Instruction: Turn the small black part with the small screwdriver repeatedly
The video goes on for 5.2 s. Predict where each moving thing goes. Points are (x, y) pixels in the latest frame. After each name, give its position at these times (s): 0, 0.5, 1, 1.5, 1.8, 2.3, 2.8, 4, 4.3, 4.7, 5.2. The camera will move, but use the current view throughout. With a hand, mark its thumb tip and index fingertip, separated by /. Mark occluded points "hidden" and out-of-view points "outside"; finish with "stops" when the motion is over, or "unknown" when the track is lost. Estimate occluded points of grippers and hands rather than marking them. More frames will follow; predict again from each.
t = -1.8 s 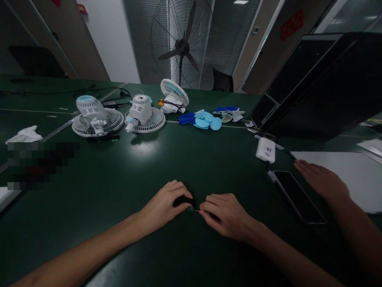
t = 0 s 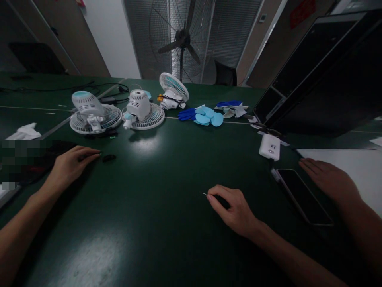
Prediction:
left hand: (100, 156)/(98, 153) (95, 152)/(91, 147) (100, 153)/(97, 147) (108, 156)/(105, 151) (107, 156)/(104, 152) (109, 158)/(106, 153) (109, 159)/(107, 153) (108, 159)/(109, 154) (108, 160)/(110, 153) (109, 158)/(112, 151) (108, 158)/(109, 152)

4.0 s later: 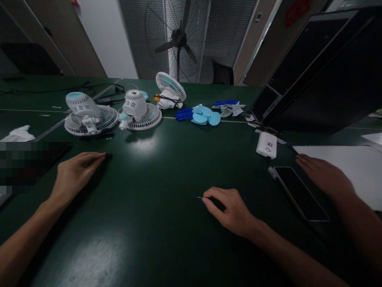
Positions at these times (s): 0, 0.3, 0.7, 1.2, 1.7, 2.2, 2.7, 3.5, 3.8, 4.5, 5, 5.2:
small black plastic part: (106, 158) (108, 157) (109, 157) (108, 157) (109, 157) (114, 157) (181, 198) (178, 201) (181, 204) (180, 204) (178, 206) (142, 175)
small black-handled screwdriver: (214, 203) (215, 203) (214, 204) (214, 203) (213, 203) (213, 204) (213, 203) (208, 206) (206, 210) (207, 209) (211, 207) (211, 204)
left hand: (104, 161)/(105, 155) (105, 162)/(107, 154) (105, 160)/(109, 153) (104, 160)/(106, 154) (105, 159)/(103, 153) (112, 159)/(114, 154) (186, 202)/(190, 197) (189, 207)/(189, 202) (191, 211)/(192, 204) (190, 210)/(190, 204) (179, 208)/(184, 204) (141, 176)/(146, 174)
right hand: (206, 201)/(204, 204) (206, 201)/(204, 204) (205, 202)/(203, 205) (205, 202)/(204, 205) (205, 203)/(203, 205) (204, 203)/(203, 205) (206, 201)/(202, 201) (200, 205)/(197, 206) (199, 208)/(195, 208) (201, 206)/(198, 207) (205, 202)/(201, 202) (205, 201)/(202, 202)

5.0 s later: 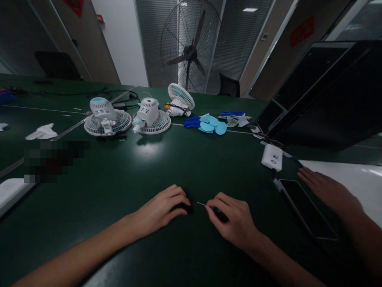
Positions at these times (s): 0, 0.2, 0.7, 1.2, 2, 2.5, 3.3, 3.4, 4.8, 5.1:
small black plastic part: (185, 208) (152, 175) (111, 154) (113, 155) (113, 155) (113, 155) (114, 154) (117, 154) (187, 204) (187, 205)
left hand: (186, 210)/(190, 207) (151, 177)/(155, 175) (112, 160)/(110, 151) (104, 161)/(102, 157) (114, 154)/(111, 152) (115, 154)/(111, 153) (116, 155)/(114, 153) (119, 157)/(118, 152) (194, 212)/(197, 207) (194, 213)/(196, 207)
right hand: (210, 207)/(207, 207) (211, 206)/(208, 206) (210, 207)/(207, 208) (210, 207)/(207, 208) (209, 208)/(205, 207) (209, 207)/(206, 207) (209, 207)/(206, 207) (209, 207)/(206, 207) (208, 212)/(205, 213) (206, 216)/(202, 216)

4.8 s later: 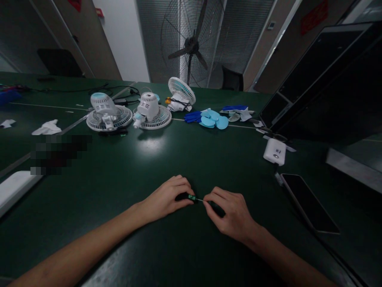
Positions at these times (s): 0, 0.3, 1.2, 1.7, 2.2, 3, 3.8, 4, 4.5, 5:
small black plastic part: (186, 197) (185, 198) (186, 200) (139, 157) (116, 150) (116, 150) (118, 149) (120, 149) (169, 182) (184, 197)
left hand: (193, 205)/(195, 200) (193, 205)/(195, 199) (193, 207)/(194, 201) (140, 162)/(142, 158) (114, 158)/(112, 150) (119, 150)/(116, 148) (119, 147)/(115, 147) (121, 150)/(120, 148) (171, 183)/(173, 180) (190, 203)/(195, 197)

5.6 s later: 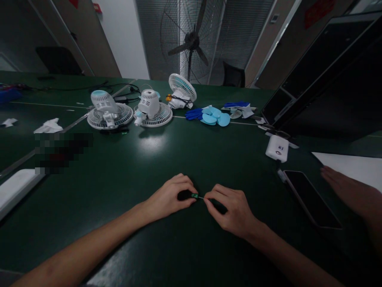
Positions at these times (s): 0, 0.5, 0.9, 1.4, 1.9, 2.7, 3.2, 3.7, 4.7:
small black plastic part: (187, 195) (187, 199) (141, 155) (119, 145) (119, 145) (119, 145) (119, 145) (122, 146) (188, 198)
left hand: (196, 203)/(199, 197) (192, 205)/(199, 200) (141, 157)/(145, 154) (117, 149)/(112, 144) (114, 150)/(112, 148) (121, 147)/(120, 142) (122, 146)/(118, 142) (125, 148)/(123, 148) (197, 203)/(198, 200)

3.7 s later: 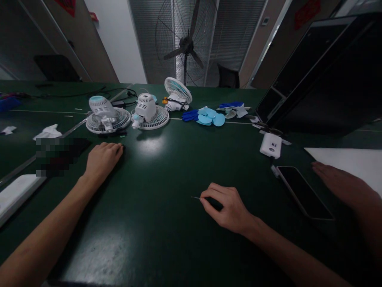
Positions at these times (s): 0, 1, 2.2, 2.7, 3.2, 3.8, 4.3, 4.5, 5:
small black plastic part: (121, 148) (186, 196) (188, 198) (186, 198) (187, 200) (112, 149) stops
left hand: (125, 150)/(122, 150) (194, 200)/(195, 197) (195, 205)/(197, 199) (193, 203)/(194, 197) (193, 208)/(197, 202) (118, 153)/(116, 148) (104, 157)/(102, 156) (107, 157)/(103, 155) (113, 150)/(110, 148)

